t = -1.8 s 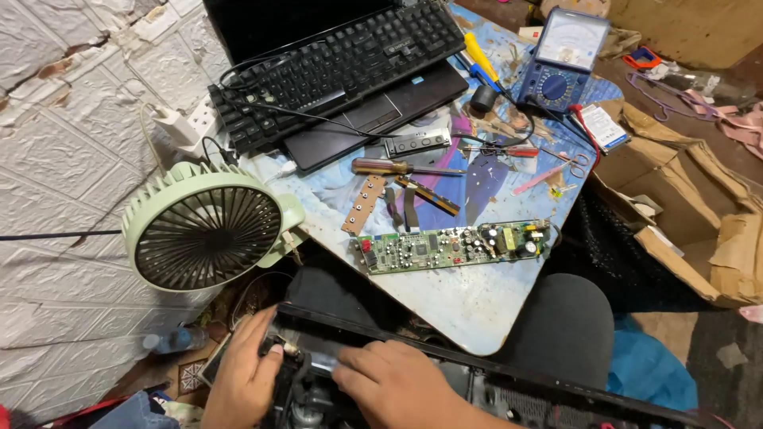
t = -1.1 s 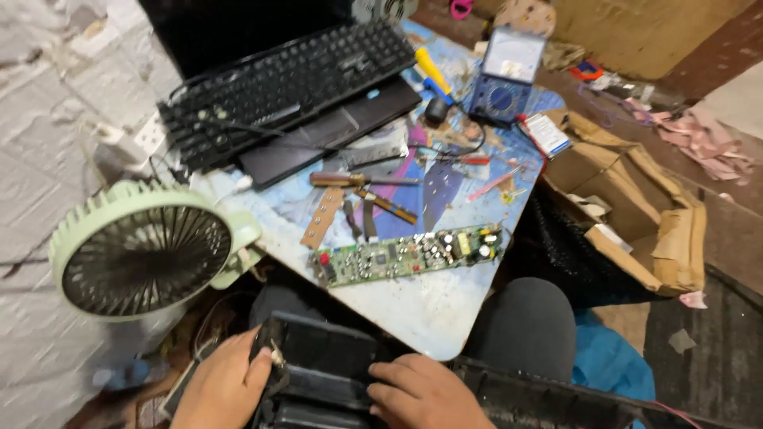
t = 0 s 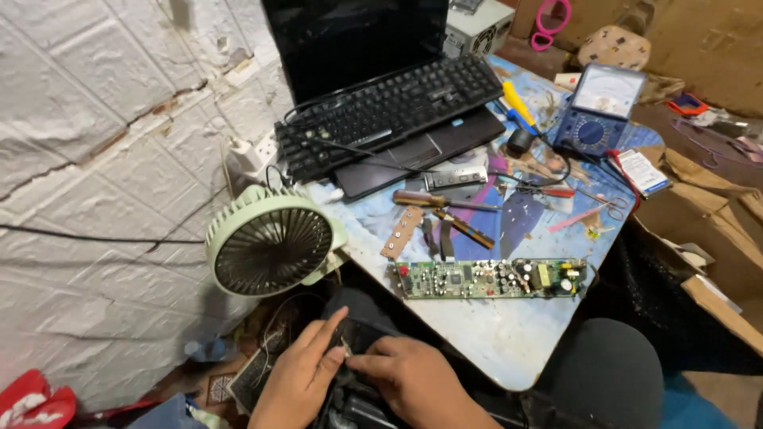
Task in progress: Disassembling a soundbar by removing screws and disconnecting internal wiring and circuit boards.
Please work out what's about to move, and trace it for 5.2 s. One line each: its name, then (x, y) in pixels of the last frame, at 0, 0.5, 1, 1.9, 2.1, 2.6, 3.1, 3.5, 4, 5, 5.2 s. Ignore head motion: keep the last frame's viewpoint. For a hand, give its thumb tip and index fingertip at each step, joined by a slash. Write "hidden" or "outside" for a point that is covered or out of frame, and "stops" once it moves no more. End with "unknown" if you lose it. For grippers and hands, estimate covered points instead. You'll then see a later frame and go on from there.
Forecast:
small circuit board with port: (346, 347) (343, 342) (352, 341) (345, 347) (344, 353) (326, 349) (306, 345) (303, 346) (299, 349) (322, 350) (325, 352)
black foam-wrapped cable with white plug: (333, 381) (333, 381) (338, 369) (333, 389) (337, 388) (334, 374) (329, 365) (322, 360) (322, 366) (336, 369) (337, 372)
left hand: (344, 340)/(346, 303) (326, 334)/(342, 299) (330, 355)/(332, 304) (316, 372)/(323, 347) (341, 405)/(334, 373) (330, 387)/(326, 377) (329, 379)/(327, 370) (320, 369)/(319, 368) (318, 384)/(319, 377) (331, 391)/(331, 376) (331, 396)/(333, 381)
right hand: (366, 374)/(344, 364) (340, 358)/(353, 358) (358, 357)/(347, 343) (351, 362)/(352, 346) (352, 367)/(355, 352) outside outside outside outside outside outside

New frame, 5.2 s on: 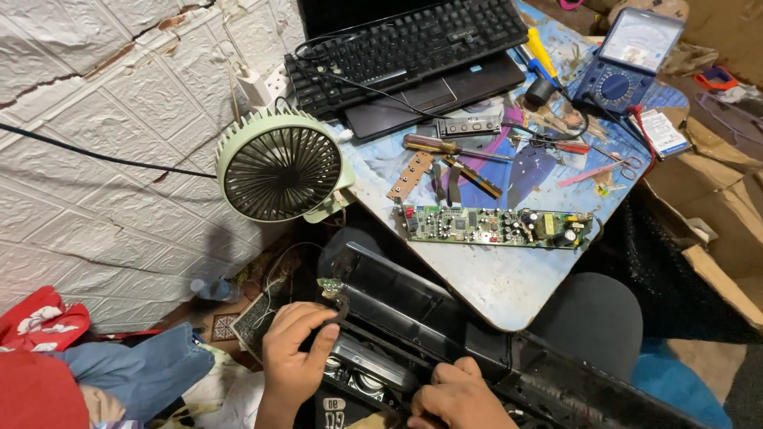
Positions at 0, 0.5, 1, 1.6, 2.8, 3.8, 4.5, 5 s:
long black soundbar housing: (495, 354) (494, 352) (505, 347) (482, 348) (470, 350) (460, 344) (464, 352) (463, 351)
small circuit board with port: (330, 286) (335, 291) (344, 292) (345, 297) (324, 298) (319, 297) (321, 308) (322, 307)
black foam-wrapped cable with white plug: (341, 310) (343, 319) (363, 331) (334, 342) (323, 340) (323, 340) hidden hidden
left hand: (335, 326)/(337, 316) (336, 324)/(340, 319) (348, 319)/(345, 315) (339, 319)/(340, 326) (310, 315)/(313, 282) (310, 314)/(312, 280) (316, 322)/(316, 281) (322, 318)/(323, 273)
right hand: (399, 419)/(418, 423) (403, 428)/(419, 428) (410, 374)/(418, 373) (345, 312)/(345, 307) (333, 301)/(327, 311) (332, 298)/(330, 323) (335, 309)/(346, 333) (335, 310)/(347, 333)

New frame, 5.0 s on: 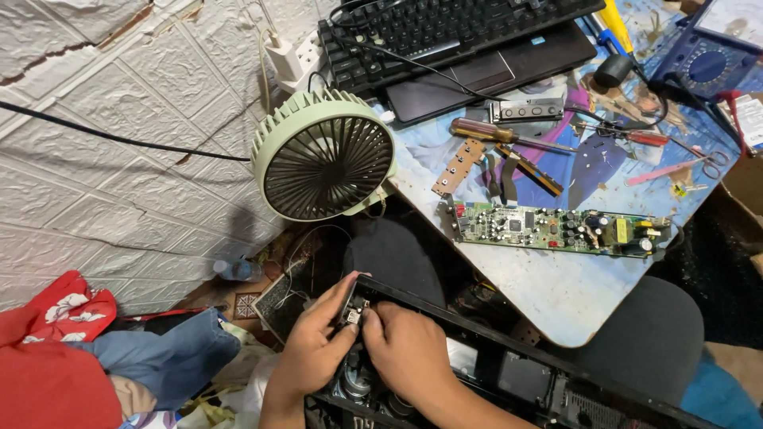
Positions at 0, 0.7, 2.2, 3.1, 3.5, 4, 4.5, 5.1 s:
left hand: (354, 323)/(355, 273) (351, 322)/(353, 274) (353, 325)/(356, 277) (355, 323)/(354, 276) (356, 323)/(354, 273) (357, 322)/(359, 271) (358, 319)/(358, 273) (353, 319)/(353, 299)
right hand: (369, 316)/(381, 340) (371, 318)/(369, 336) (366, 309)/(378, 336) (373, 333)/(367, 308) (378, 341)/(364, 311) (380, 342)/(361, 313) (375, 342)/(373, 303) (374, 344)/(363, 307)

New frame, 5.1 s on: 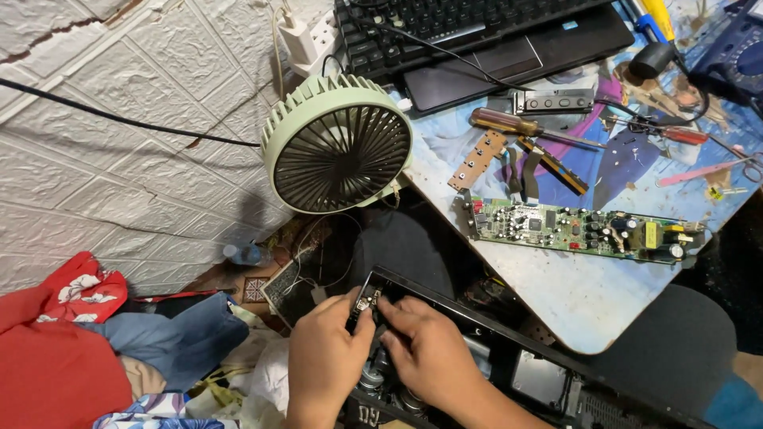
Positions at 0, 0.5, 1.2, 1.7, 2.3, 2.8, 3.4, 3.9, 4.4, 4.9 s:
left hand: (366, 311)/(365, 290) (367, 312)/(367, 289) (368, 304)/(367, 268) (368, 303)/(370, 274) (367, 306)/(369, 265) (368, 305)/(367, 266) (370, 308)/(367, 267) (370, 306)/(365, 273) stops
right hand: (386, 337)/(376, 299) (385, 339)/(381, 297) (386, 337)/(379, 295) (385, 357)/(379, 323) (392, 340)/(387, 317) (393, 332)/(387, 321) (390, 332)/(383, 320) (404, 335)/(382, 324) (413, 338)/(375, 311) (376, 340)/(382, 332)

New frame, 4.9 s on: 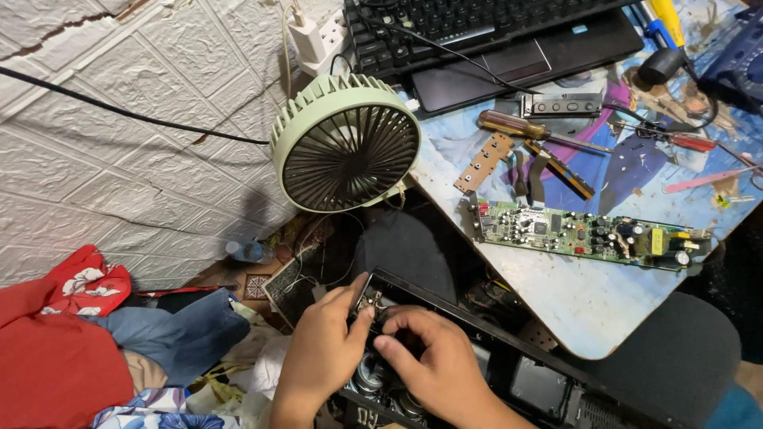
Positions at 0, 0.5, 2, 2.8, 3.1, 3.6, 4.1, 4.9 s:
small circuit board with port: (372, 305) (380, 317) (385, 327) (397, 337) (386, 334) (392, 329) (387, 323) (381, 332)
black foam-wrapped cable with white plug: (377, 330) (404, 326) (395, 330) (404, 338) (395, 335) (399, 331) (395, 324) (394, 332)
left hand: (370, 307)/(365, 272) (363, 318)/(346, 261) (379, 338)/(383, 321) (376, 335)/(395, 325) (379, 339)/(384, 324) (371, 347)/(388, 313) (376, 339)/(377, 310) (383, 336)/(392, 318)
right hand: (379, 341)/(385, 333) (387, 332)/(399, 319) (397, 338)/(403, 355) (396, 342)/(417, 358) (393, 345)/(411, 360) (397, 336)/(402, 347) (386, 333)/(375, 339) (390, 335)/(380, 342)

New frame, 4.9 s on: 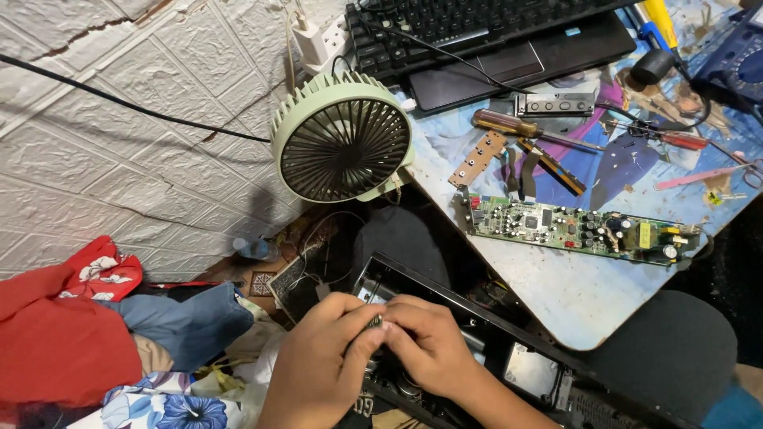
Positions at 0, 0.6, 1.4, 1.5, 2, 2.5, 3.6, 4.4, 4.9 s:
small circuit board with port: (376, 322) (380, 327) (351, 305) (337, 301) (371, 298) (380, 298) (373, 298) (365, 296) (367, 294)
black foam-wrapped cable with white plug: (387, 322) (386, 328) (392, 328) (391, 325) hidden hidden (338, 332) hidden hidden
left hand: (377, 325)/(387, 309) (387, 332)/(391, 321) (355, 308)/(361, 296) (334, 305)/(342, 285) (359, 303)/(354, 261) (354, 304)/(363, 285) (368, 347)/(349, 352) (367, 303)/(359, 282) (366, 302)/(353, 283)
right hand: (383, 323)/(374, 331) (392, 330)/(394, 342) (389, 329)/(401, 341) (390, 325)/(404, 342) (382, 322)/(380, 310) (395, 304)/(382, 305) (384, 316)/(377, 294) (380, 325)/(373, 291) (379, 321)/(375, 291)

